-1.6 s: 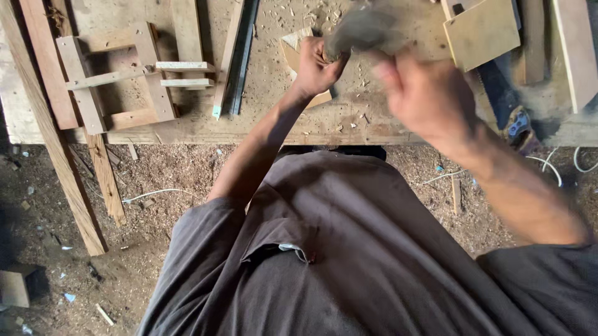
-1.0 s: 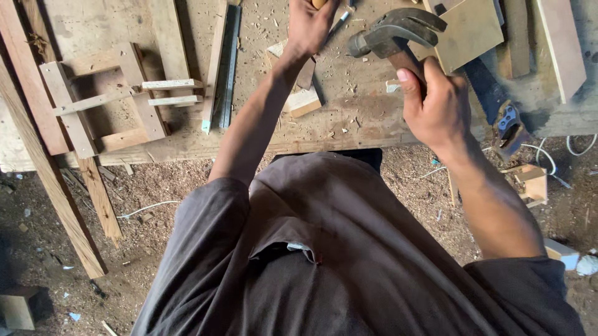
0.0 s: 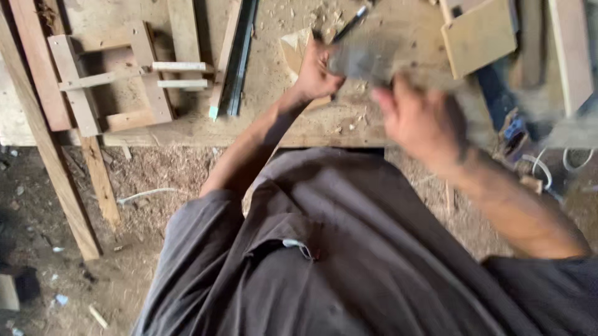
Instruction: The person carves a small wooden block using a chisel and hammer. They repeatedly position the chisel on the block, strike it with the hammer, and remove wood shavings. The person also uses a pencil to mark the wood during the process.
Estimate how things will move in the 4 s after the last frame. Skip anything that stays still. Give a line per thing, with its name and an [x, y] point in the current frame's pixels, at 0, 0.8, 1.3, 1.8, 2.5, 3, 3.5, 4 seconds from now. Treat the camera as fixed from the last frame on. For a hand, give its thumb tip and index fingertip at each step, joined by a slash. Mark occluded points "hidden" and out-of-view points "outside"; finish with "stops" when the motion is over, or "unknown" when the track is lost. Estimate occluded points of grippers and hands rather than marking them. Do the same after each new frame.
claw hammer: [374, 73] [438, 70] [458, 96] [396, 85] [327, 88] stops
wood-handled chisel: [329, 60] [360, 31] [334, 59] [271, 45] [248, 64] [244, 59] [249, 72] [257, 65]
left hand: [350, 63]/[336, 74] [373, 35]/[365, 43] outside [256, 35]/[272, 39] [251, 58]/[250, 55] [247, 55]/[247, 48] [242, 78]/[259, 63] [255, 68]/[266, 53]
right hand: [387, 94]/[397, 89] [427, 80]/[446, 90] [452, 104]/[461, 106] [397, 95]/[406, 108] [320, 102]/[329, 104] [320, 104]/[326, 108] [318, 102]/[325, 105] [317, 98]/[324, 103]

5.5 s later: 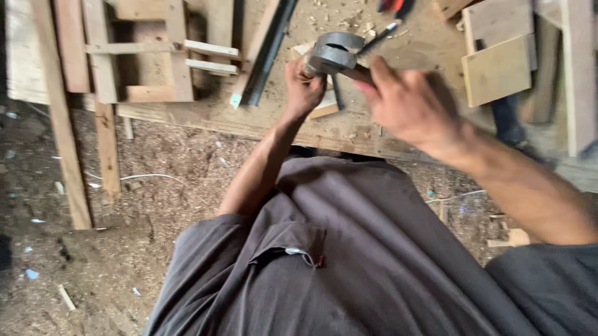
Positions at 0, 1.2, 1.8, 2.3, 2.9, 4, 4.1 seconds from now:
claw hammer: [353, 70] [405, 78] [390, 86] [391, 92] stops
wood-handled chisel: [307, 71] [265, 80] [252, 73] [264, 68] [281, 61] [279, 55] [277, 55]
left hand: [322, 56]/[327, 65] [228, 52]/[240, 55] [207, 53]/[224, 66] [265, 42]/[269, 57] [290, 45]/[291, 59] [289, 43]/[291, 54] [289, 43]/[291, 54]
right hand: [351, 74]/[367, 62] [403, 88]/[408, 100] [385, 97]/[400, 86] [329, 92]/[331, 90] [317, 90]/[316, 86] stops

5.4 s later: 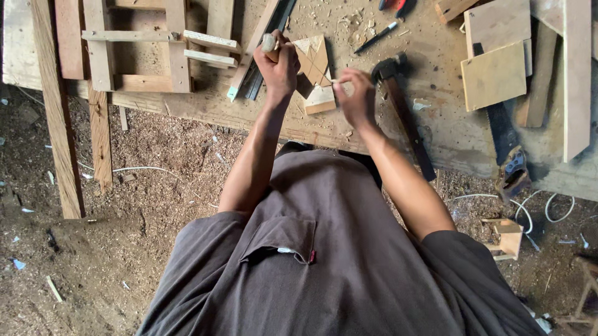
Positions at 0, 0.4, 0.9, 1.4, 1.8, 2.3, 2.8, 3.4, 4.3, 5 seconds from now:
claw hammer: [396, 95] [396, 95] [389, 78] [391, 88] [391, 88] [391, 88] [392, 89] [391, 89] [445, 50] [364, 77]
wood-handled chisel: [278, 56] [287, 53] [293, 51] [302, 55] [301, 54] [301, 54] [302, 54] [298, 54] [310, 64] [296, 53]
left hand: [289, 40]/[286, 51] [297, 36]/[300, 46] [305, 43]/[303, 55] [313, 45]/[313, 59] [313, 43]/[308, 59] [314, 42]/[309, 59] [317, 44]/[310, 57] [312, 43]/[311, 55] [324, 57]/[321, 59] [310, 48]/[307, 53]
right hand: [339, 84]/[340, 85] [330, 87]/[330, 87] [371, 89]/[378, 86] [386, 100]/[401, 84] [387, 100]/[400, 86] [387, 99]/[401, 84] [387, 101]/[401, 86] [386, 101]/[401, 86] [432, 70]/[440, 57] [364, 81]/[366, 67]

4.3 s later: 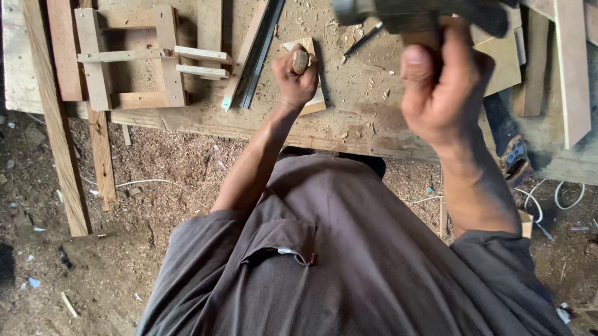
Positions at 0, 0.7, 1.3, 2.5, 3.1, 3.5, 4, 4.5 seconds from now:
claw hammer: [422, 35] [349, 70] [383, 95] [392, 90] [386, 93] [383, 92] [385, 92] [416, 56]
wood-handled chisel: [300, 63] [286, 53] [264, 81] [315, 48] [316, 55] [317, 55] [319, 57] [329, 57]
left hand: [313, 55]/[311, 57] [299, 48]/[297, 53] [226, 53]/[237, 58] [331, 48]/[315, 56] [333, 53]/[316, 59] [335, 55]/[315, 60] [336, 57]/[317, 62] [341, 56]/[322, 60]
right hand: [411, 56]/[420, 43] [350, 75]/[351, 60] [380, 100]/[389, 108] [388, 95]/[391, 107] [382, 98]/[387, 110] [379, 98]/[386, 109] [381, 97]/[385, 106] [405, 66]/[410, 67]

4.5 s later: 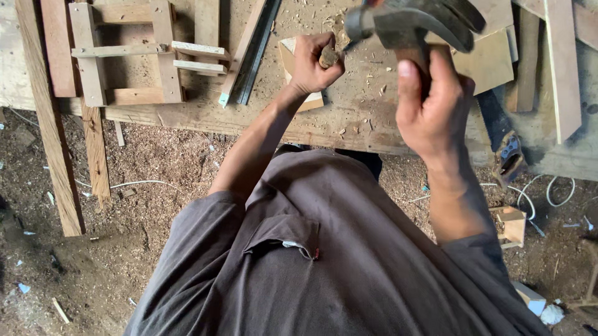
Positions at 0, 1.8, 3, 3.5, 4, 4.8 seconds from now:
claw hammer: [414, 54] [414, 72] outside outside outside [412, 54]
wood-handled chisel: [328, 58] [295, 42] [278, 35] [277, 36] [282, 58] [355, 125]
left hand: [340, 57]/[320, 60] outside outside/[279, 5] [280, 1]/[277, 16] [261, 11]/[261, 14] [350, 167]/[362, 133]
right hand: [403, 63]/[408, 65] [408, 75]/[420, 85] outside unknown

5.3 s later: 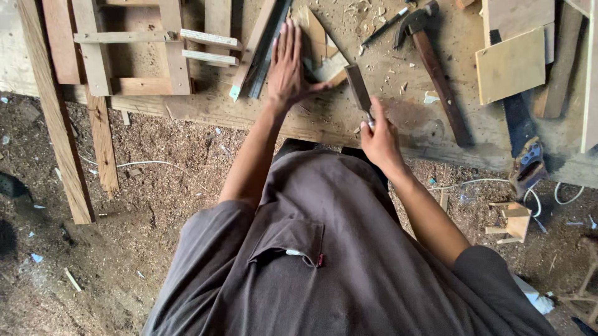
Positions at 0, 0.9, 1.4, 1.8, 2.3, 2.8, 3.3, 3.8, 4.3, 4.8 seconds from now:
wood-handled chisel: [366, 112] [337, 94] [336, 92] [336, 94] [349, 84] [350, 86] [354, 89] [341, 95] [374, 81] [379, 77]
small carved wooden block: [318, 49] [317, 45] [317, 44] [316, 42] [317, 45] [320, 50] [315, 48] [327, 42] [327, 39] [328, 45]
left hand: [329, 92]/[293, 28] [328, 85]/[285, 26] [328, 82]/[286, 23] [327, 80]/[283, 22] [324, 89]/[294, 17] [317, 95]/[303, 16] [319, 94]/[302, 17] [320, 86]/[307, 17] [327, 72]/[333, 51] [331, 84]/[337, 55]
right hand: [364, 121]/[372, 100] [342, 102]/[339, 84] [343, 98]/[339, 79] [339, 96]/[337, 79] [354, 93]/[357, 72] [359, 102]/[352, 83] [359, 101]/[355, 84] [345, 103]/[344, 84] [374, 95]/[378, 79] [378, 89]/[380, 75]

